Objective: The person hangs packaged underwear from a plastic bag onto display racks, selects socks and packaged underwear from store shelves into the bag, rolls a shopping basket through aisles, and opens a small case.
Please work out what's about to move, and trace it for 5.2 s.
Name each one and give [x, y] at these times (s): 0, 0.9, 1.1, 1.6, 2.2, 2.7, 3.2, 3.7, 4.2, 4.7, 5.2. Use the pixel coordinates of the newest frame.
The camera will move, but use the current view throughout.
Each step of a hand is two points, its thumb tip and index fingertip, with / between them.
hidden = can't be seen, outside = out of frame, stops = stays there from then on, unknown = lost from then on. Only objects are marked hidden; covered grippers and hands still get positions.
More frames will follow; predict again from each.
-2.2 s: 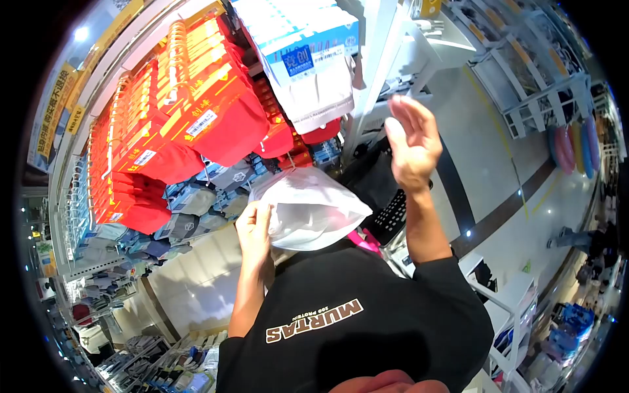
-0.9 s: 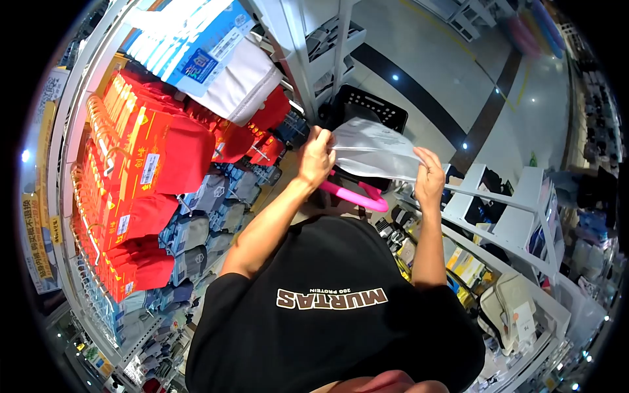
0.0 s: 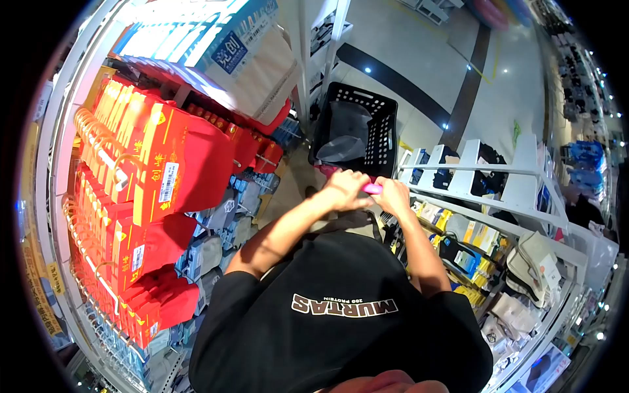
black shopping basket with pink handle: [356, 133] [388, 82] [393, 68] [384, 36] [351, 11] outside outside outside [305, 1] [302, 7] [305, 7]
translucent plastic bag: [350, 120] [350, 120] [350, 120] [350, 120] [350, 120] [350, 120] [350, 120] [350, 120] [350, 120] [282, 21] [280, 11]
left hand: [366, 195]/[363, 182] [382, 106]/[379, 98] [393, 82]/[389, 77] [404, 48]/[398, 43] [397, 11]/[391, 7] outside outside outside outside stops
right hand: [373, 194]/[378, 187] [396, 113]/[403, 110] [406, 91]/[411, 88] [417, 48]/[420, 48] [402, 7]/[403, 6] outside outside outside outside [292, 13]/[288, 16] [292, 2]/[292, 4]

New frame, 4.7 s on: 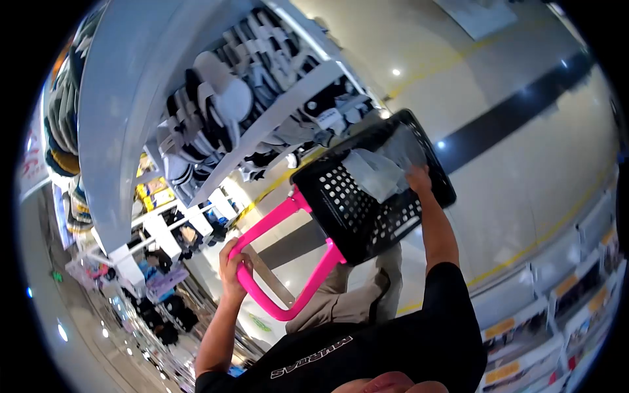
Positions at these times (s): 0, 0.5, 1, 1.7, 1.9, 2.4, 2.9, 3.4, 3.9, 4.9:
black shopping basket with pink handle: [371, 189] [355, 198] [317, 225] [310, 224] stops
translucent plastic bag: [403, 152] [405, 153] [341, 210] [202, 256] [207, 260] [220, 255] [221, 253] [235, 256] [228, 249] [232, 251]
left hand: [249, 257]/[245, 255] [244, 264]/[238, 258] [228, 284]/[221, 277] [188, 276]/[190, 266] [199, 285]/[202, 279] [192, 264]/[197, 264] [195, 272]/[199, 272] [193, 264]/[198, 267] [183, 257]/[187, 257] [191, 261]/[192, 258]
right hand: [406, 174]/[412, 168] [408, 184]/[407, 182] [319, 282]/[318, 272] [182, 314]/[178, 315] [189, 307]/[187, 307] [209, 300]/[205, 296] [204, 284]/[205, 279] [218, 289]/[225, 287] [152, 221]/[151, 202] [165, 199]/[161, 180]

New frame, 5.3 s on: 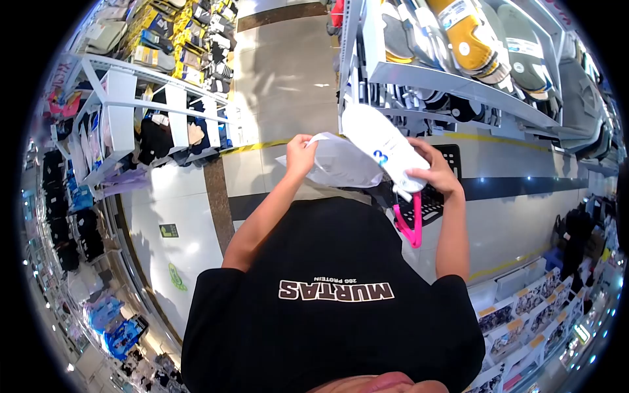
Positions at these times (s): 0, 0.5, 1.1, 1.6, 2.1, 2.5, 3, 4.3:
translucent plastic bag: [339, 163] [309, 148] [325, 154] [345, 161] [336, 153] [327, 157] [330, 158] [351, 161]
white sock pack: [384, 148] [348, 155] [356, 158] [348, 157] [329, 150] [320, 156] [322, 156] hidden
left hand: [316, 141]/[313, 140] [342, 152]/[336, 152] [361, 154]/[357, 158] [334, 144]/[331, 152] [315, 135]/[315, 144] [297, 145]/[300, 153] [303, 145]/[302, 155] [346, 144]/[347, 151]
right hand: [408, 172]/[407, 142] [356, 166]/[363, 143] [350, 157]/[353, 151] [351, 165]/[353, 147] [424, 85]/[437, 80] [413, 83]/[425, 80] [435, 83]/[441, 81] [336, 163]/[335, 152]

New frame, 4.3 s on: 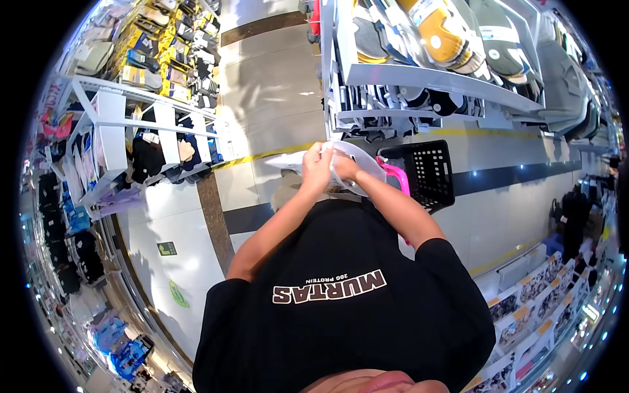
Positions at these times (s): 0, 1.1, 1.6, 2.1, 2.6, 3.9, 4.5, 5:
translucent plastic bag: [336, 164] [313, 160] [320, 161] [321, 161] [324, 162] [323, 166] [308, 141] [313, 150]
light gray sock pack: hidden hidden hidden [402, 133] [349, 157] [328, 164] hidden hidden
left hand: [330, 148]/[332, 155] [280, 160]/[285, 165] [288, 156]/[291, 166] [295, 154]/[294, 163] [314, 143]/[309, 146] [316, 154]/[312, 157] [282, 155]/[279, 151] [298, 132]/[299, 139]
right hand: [323, 168]/[322, 158] [403, 79]/[413, 73] [414, 82]/[428, 73] [434, 144]/[434, 129] [366, 158]/[364, 146] [329, 148]/[330, 130] [315, 149]/[316, 143] [333, 136]/[339, 131]

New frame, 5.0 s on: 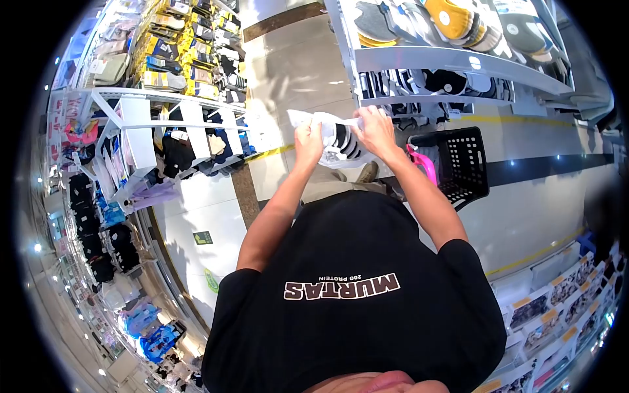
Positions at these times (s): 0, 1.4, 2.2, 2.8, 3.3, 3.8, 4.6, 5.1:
translucent plastic bag: [334, 140] [342, 158] [343, 154] [347, 152] [351, 151] [336, 155] [345, 153] [341, 144]
black sock pack: hidden [445, 83] [436, 84] [459, 97] [451, 99] [462, 89] hidden hidden
left hand: [317, 123]/[319, 129] [311, 141]/[315, 149] [311, 139]/[316, 146] [318, 133]/[320, 145] [325, 133]/[328, 143] [308, 140]/[313, 148] [316, 138]/[320, 150] [314, 130]/[316, 142]
right hand: [354, 125]/[360, 120] [441, 76]/[454, 69] [421, 75]/[439, 66] [467, 99]/[463, 95] [458, 104]/[454, 101] [462, 79]/[469, 78] [425, 95]/[430, 72] [471, 129]/[473, 118]

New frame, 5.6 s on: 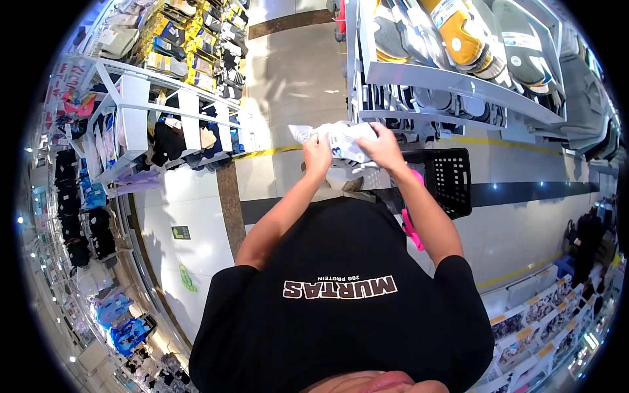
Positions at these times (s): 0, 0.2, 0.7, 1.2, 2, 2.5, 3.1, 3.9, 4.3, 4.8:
black shopping basket with pink handle: [436, 183] [436, 183] [436, 183] [436, 183] [436, 183] [456, 189] [461, 182] [458, 176] [463, 179] [471, 187]
translucent plastic bag: hidden hidden hidden hidden [414, 178] [414, 178] [414, 178] [410, 174] [415, 175] [443, 187]
translucent plastic bag: [332, 145] [331, 144] [353, 154] [384, 141] [473, 207] [463, 196] [440, 181] [431, 178] stops
light gray sock pack: [353, 142] [345, 143] [361, 155] hidden hidden hidden hidden hidden hidden hidden
left hand: [325, 133]/[326, 146] [334, 134]/[336, 145] [327, 137]/[333, 144] [403, 156]/[411, 148] [416, 211]/[417, 203] [445, 211]/[442, 205] [428, 186]/[433, 185] [433, 189]/[436, 187] [434, 188]/[436, 188] [441, 191]/[445, 188]
right hand: [359, 139]/[362, 129] [336, 147]/[340, 136] [352, 183]/[359, 147] [407, 155]/[406, 146] [497, 209]/[500, 212] [478, 201]/[479, 205] [450, 189]/[450, 188] [406, 186]/[406, 185] [409, 186]/[407, 185] [448, 192]/[447, 188]

